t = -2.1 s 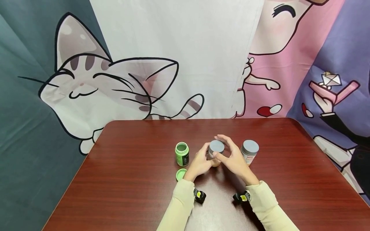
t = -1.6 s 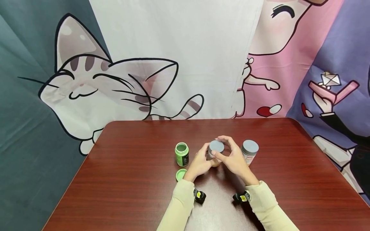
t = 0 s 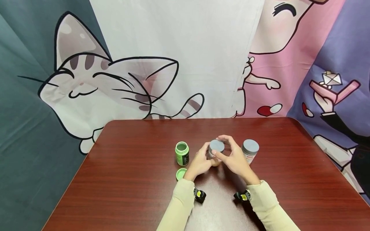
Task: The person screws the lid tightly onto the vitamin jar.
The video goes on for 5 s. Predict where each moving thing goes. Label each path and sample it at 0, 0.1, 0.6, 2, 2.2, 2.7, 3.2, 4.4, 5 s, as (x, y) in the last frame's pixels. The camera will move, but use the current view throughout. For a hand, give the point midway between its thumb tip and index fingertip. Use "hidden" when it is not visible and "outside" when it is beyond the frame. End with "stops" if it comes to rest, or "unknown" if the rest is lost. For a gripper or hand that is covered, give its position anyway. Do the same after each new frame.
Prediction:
left hand: (218, 151) (218, 151) (217, 151) (218, 152) (219, 152) (216, 151) (219, 151) (208, 135) (174, 141)
right hand: (216, 145) (216, 145) (214, 146) (215, 146) (216, 146) (217, 147) (217, 146) (214, 145) (187, 176)

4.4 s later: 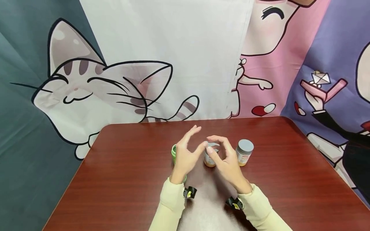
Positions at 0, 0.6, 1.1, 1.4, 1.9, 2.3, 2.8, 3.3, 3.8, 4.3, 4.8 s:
green jar lid: (178, 177) (178, 177) (178, 177) (179, 178) (181, 175) (185, 165) (190, 162) (193, 161) (189, 158) (187, 155) (180, 149)
left hand: (203, 136) (170, 143) (181, 153) stops
right hand: (209, 146) (183, 177) (177, 180) (176, 181) (178, 176) (185, 165) (186, 162) (192, 153) (188, 155) (181, 153) (176, 147)

